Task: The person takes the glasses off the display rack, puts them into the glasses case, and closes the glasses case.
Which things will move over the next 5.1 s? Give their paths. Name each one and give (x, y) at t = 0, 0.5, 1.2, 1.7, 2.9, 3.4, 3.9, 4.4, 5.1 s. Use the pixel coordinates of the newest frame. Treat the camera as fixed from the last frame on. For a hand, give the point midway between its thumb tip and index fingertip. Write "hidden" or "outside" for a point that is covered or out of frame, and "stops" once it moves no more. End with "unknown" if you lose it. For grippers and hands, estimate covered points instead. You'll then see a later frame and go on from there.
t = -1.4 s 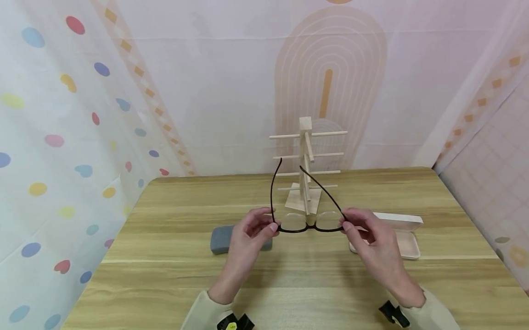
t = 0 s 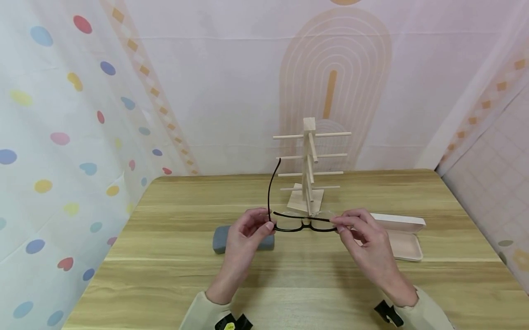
black-framed glasses: (306, 225) (305, 226) (302, 225) (305, 225) (305, 228) (306, 228) (314, 230) (323, 229) (336, 231)
left hand: (259, 218) (259, 217) (261, 215) (264, 219) (266, 224) (268, 225) (277, 226) (280, 227) (292, 226)
right hand: (322, 225) (322, 226) (319, 227) (322, 228) (322, 227) (323, 227) (330, 227) (340, 226) (356, 226)

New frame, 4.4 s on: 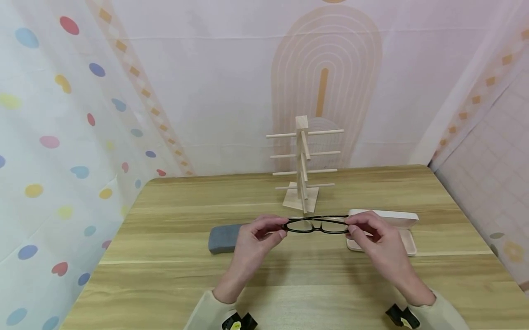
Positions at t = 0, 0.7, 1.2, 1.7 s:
black-framed glasses: (317, 227) (331, 228) (339, 229) (350, 231)
left hand: (275, 226) (287, 225) (296, 222) (305, 222)
right hand: (334, 223) (350, 223) (359, 221) (369, 223)

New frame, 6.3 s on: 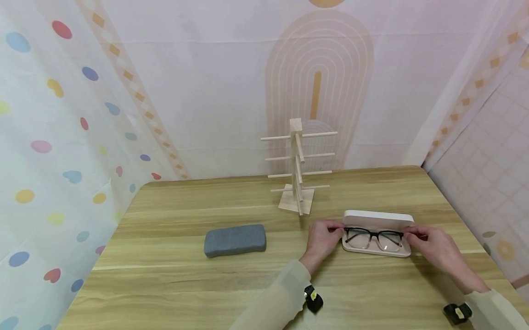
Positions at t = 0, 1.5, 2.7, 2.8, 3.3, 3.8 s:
left hand: (330, 229) (335, 211) (338, 219) (338, 220) (338, 225) (338, 230)
right hand: (390, 232) (392, 215) (387, 222) (387, 223) (386, 225) (387, 231)

